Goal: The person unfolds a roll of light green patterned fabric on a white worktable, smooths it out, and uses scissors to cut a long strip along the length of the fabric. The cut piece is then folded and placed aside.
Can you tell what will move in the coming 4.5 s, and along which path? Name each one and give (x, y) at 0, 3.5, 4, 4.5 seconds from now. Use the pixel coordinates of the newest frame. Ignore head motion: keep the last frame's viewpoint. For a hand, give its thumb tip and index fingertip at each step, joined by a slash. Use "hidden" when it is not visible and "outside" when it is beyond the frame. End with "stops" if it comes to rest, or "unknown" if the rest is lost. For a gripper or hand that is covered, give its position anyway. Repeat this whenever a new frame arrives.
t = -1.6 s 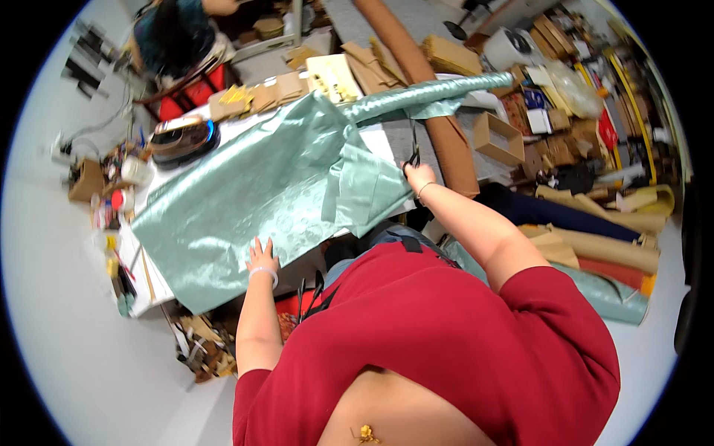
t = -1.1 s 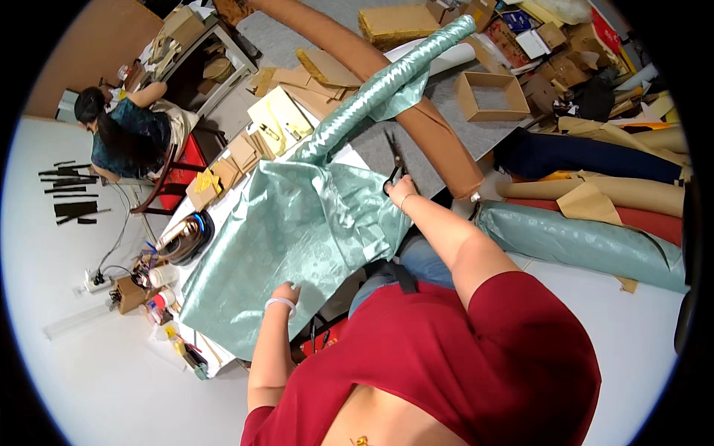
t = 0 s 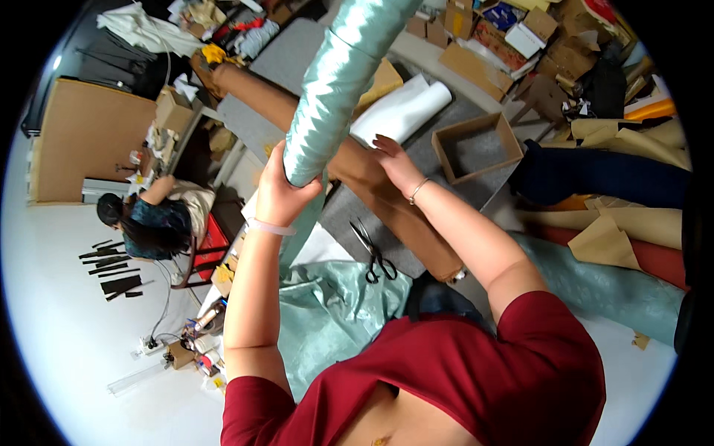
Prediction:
slim roll of light green satin fabric: (351, 50) (614, 197) (617, 158) (651, 134)

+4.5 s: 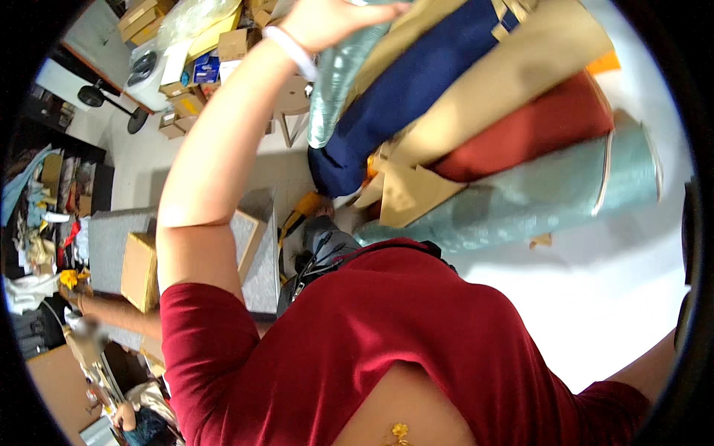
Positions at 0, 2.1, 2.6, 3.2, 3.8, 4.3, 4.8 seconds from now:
slim roll of light green satin fabric: (344, 61) (401, 12) (459, 15) (448, 81) (445, 68) (472, 69) (490, 46)
left hand: (406, 8)/outside (412, 21)/(403, 6) (422, 35)/(417, 22) (397, 91)/(401, 72) (389, 108)/(394, 95) (403, 92)/(403, 89) (401, 93)/(402, 86)

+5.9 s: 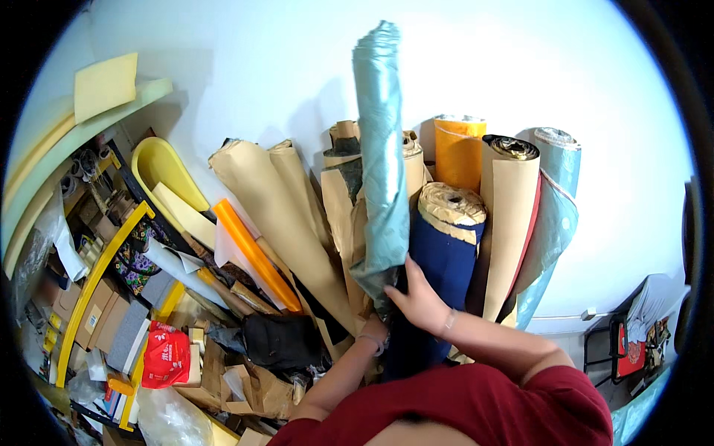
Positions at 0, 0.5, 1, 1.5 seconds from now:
slim roll of light green satin fabric: (384, 206) (355, 192) (334, 190) (363, 178)
left hand: (391, 308)/(377, 299) (381, 278)/(371, 279) (369, 285)/(362, 278) (388, 321)/(386, 325)
right hand: (387, 285)/(397, 258) (501, 318)/(483, 297) (590, 330)/(573, 337) (647, 309)/(637, 293)

